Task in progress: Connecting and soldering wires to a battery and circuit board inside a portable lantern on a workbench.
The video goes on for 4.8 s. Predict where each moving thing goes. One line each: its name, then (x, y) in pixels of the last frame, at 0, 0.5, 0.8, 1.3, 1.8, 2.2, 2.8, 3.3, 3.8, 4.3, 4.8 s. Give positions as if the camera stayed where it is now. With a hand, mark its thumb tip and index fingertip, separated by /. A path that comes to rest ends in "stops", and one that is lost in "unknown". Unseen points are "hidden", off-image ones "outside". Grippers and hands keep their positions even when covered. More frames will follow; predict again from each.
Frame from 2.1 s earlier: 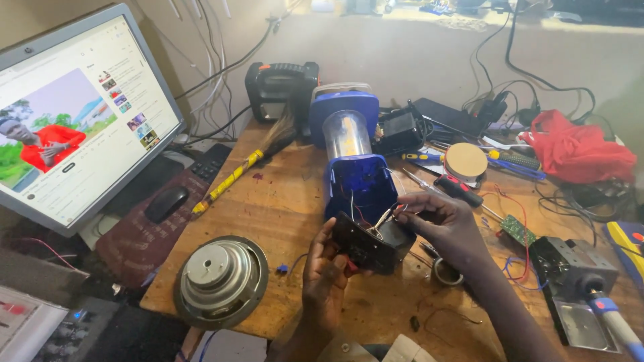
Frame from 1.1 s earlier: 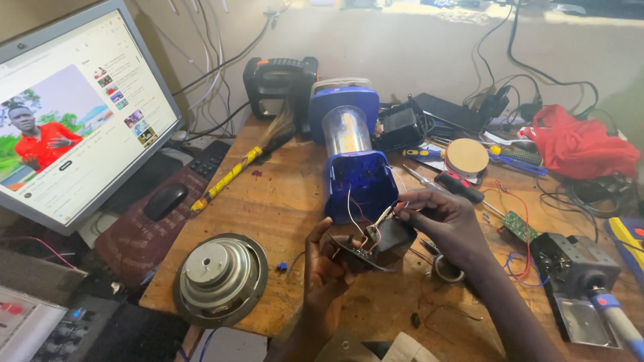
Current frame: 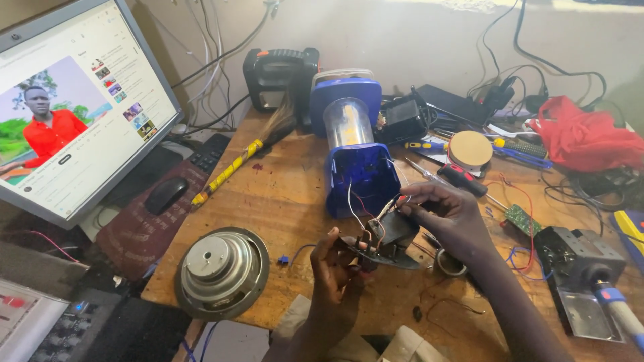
black lantern base cover with circuit board: (380, 255) (368, 263) (367, 263) (369, 262) (371, 262) (369, 261) (366, 258) stops
left hand: (361, 273)/(337, 235) (368, 275)/(329, 236) (367, 272)/(329, 234) (366, 276)/(329, 230) (366, 280)/(331, 235) (365, 278)/(330, 232) (362, 277)/(327, 229) stops
right hand: (404, 208)/(400, 193) (405, 208)/(401, 193) (405, 207)/(401, 193) (404, 208)/(400, 192) (402, 208)/(400, 196) (402, 208)/(400, 194) (402, 209)/(399, 193) (403, 207)/(398, 194) (403, 208)/(399, 194) (402, 199)/(403, 189) (392, 201)/(389, 190)

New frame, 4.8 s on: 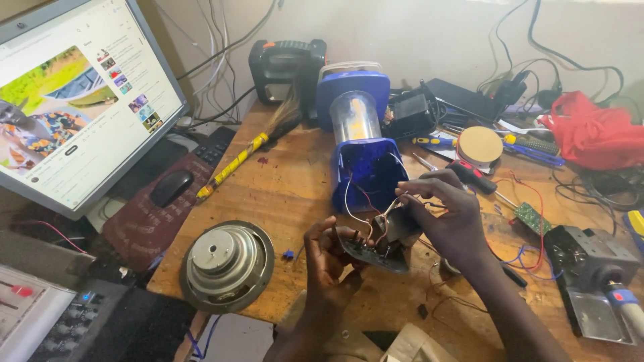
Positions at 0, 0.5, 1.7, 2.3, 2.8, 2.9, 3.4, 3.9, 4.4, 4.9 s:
right hand: (402, 198)/(399, 187) (403, 204)/(386, 192) (394, 202)/(387, 213) (393, 203)/(392, 215) (396, 203)/(386, 215) (395, 204)/(384, 212) (397, 200)/(386, 207) (428, 188)/(408, 181) (430, 202)/(424, 197) (419, 198)/(417, 196)

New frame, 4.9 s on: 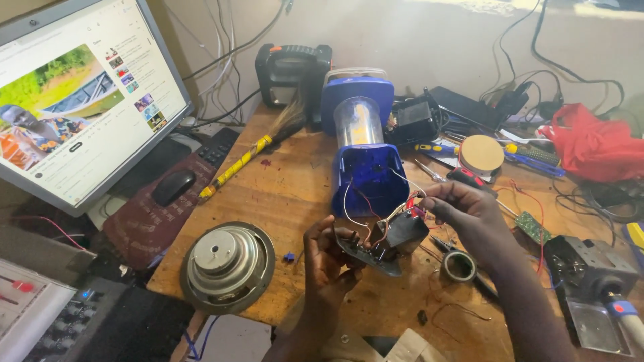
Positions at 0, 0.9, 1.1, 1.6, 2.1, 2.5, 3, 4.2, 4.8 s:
black lantern base cover with circuit board: (367, 254) (368, 255) (367, 254) (365, 254) (365, 254) (367, 254) (358, 255) (336, 267) (344, 275)
left hand: (360, 274)/(333, 221) (361, 273)/(333, 222) (363, 272)/(334, 222) (360, 273)/(332, 222) (361, 271)/(330, 222) (362, 271)/(334, 221) (354, 278)/(323, 217) (314, 257)/(327, 217) (335, 241)/(346, 236)
right hand: (424, 203)/(422, 201) (415, 203)/(417, 203) (415, 205)/(408, 197) (393, 211)/(387, 216) (401, 205)/(401, 216) (401, 202)/(402, 213) (392, 211)/(388, 212) (360, 237)/(360, 236) (383, 203)/(379, 201)

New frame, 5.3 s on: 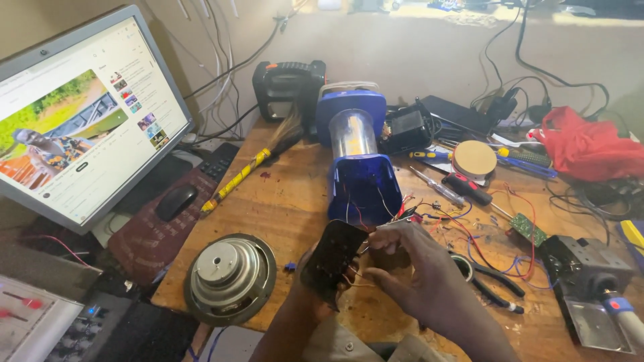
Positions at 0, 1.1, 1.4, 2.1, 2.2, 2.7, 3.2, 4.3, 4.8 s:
black lantern base cover with circuit board: (333, 259) (366, 216) (392, 201) (398, 194) (398, 192) (399, 191) (390, 181) (416, 191) (414, 190)
left hand: (326, 221)/(355, 239) (370, 234)/(371, 207) (401, 231)/(388, 183) (394, 216)/(406, 169) (397, 213)/(407, 167) (392, 227)/(399, 164) (394, 217)/(380, 190) (390, 221)/(387, 179) (387, 222)/(386, 183)
right hand: (367, 274)/(372, 242) (402, 235)/(389, 232) (417, 218)/(406, 209) (411, 215)/(404, 208) (395, 221)/(393, 209) (396, 215)/(396, 209) (399, 210)/(399, 203) (412, 218)/(407, 211) (409, 217)/(406, 212)

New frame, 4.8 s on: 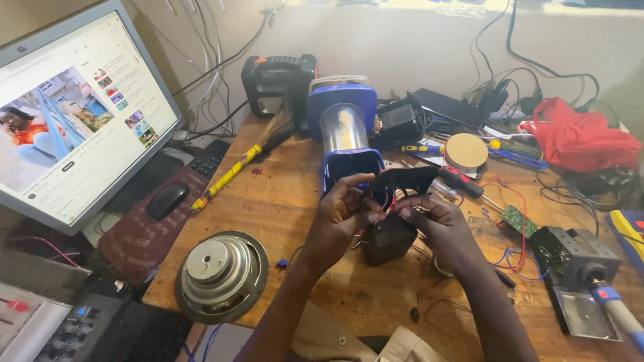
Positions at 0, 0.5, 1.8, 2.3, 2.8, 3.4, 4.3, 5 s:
black lantern base cover with circuit board: (402, 183) (403, 184) (413, 196) (405, 198) (408, 199) (408, 198) (408, 197) (409, 187)
left hand: (375, 216)/(374, 177) (380, 219)/(375, 179) (386, 220)/(390, 194) (383, 221)/(385, 198) (382, 219)/(383, 196) (379, 220)/(384, 188) (369, 230)/(369, 196) (367, 230)/(364, 190)
right hand: (398, 211)/(395, 205) (399, 215)/(394, 210) (416, 223)/(410, 209) (424, 185)/(400, 173) (409, 209)/(399, 173) (415, 207)/(404, 171) (416, 208)/(405, 175) (416, 192)/(405, 166)

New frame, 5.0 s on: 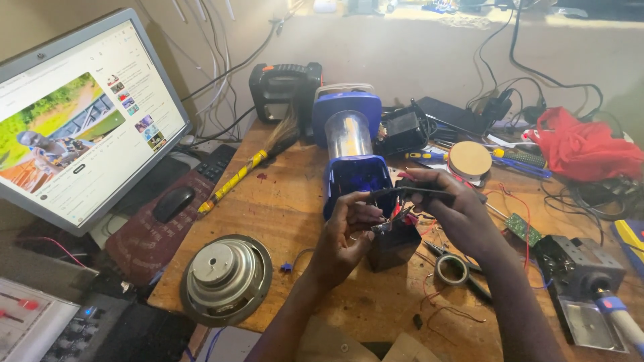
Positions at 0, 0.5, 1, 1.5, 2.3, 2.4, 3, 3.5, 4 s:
left hand: (370, 235)/(367, 196) (369, 235)/(361, 190) (369, 236)/(360, 189) (370, 235)/(359, 188) (372, 231)/(372, 197) (372, 231)/(372, 198) (367, 231)/(356, 187) stops
right hand: (419, 198)/(409, 173) (408, 200)/(405, 173) (407, 199)/(405, 172) (410, 198)/(410, 168) (418, 199)/(422, 174) (421, 202)/(423, 179) (410, 199)/(418, 174) (407, 203)/(418, 173) (407, 205)/(417, 175)

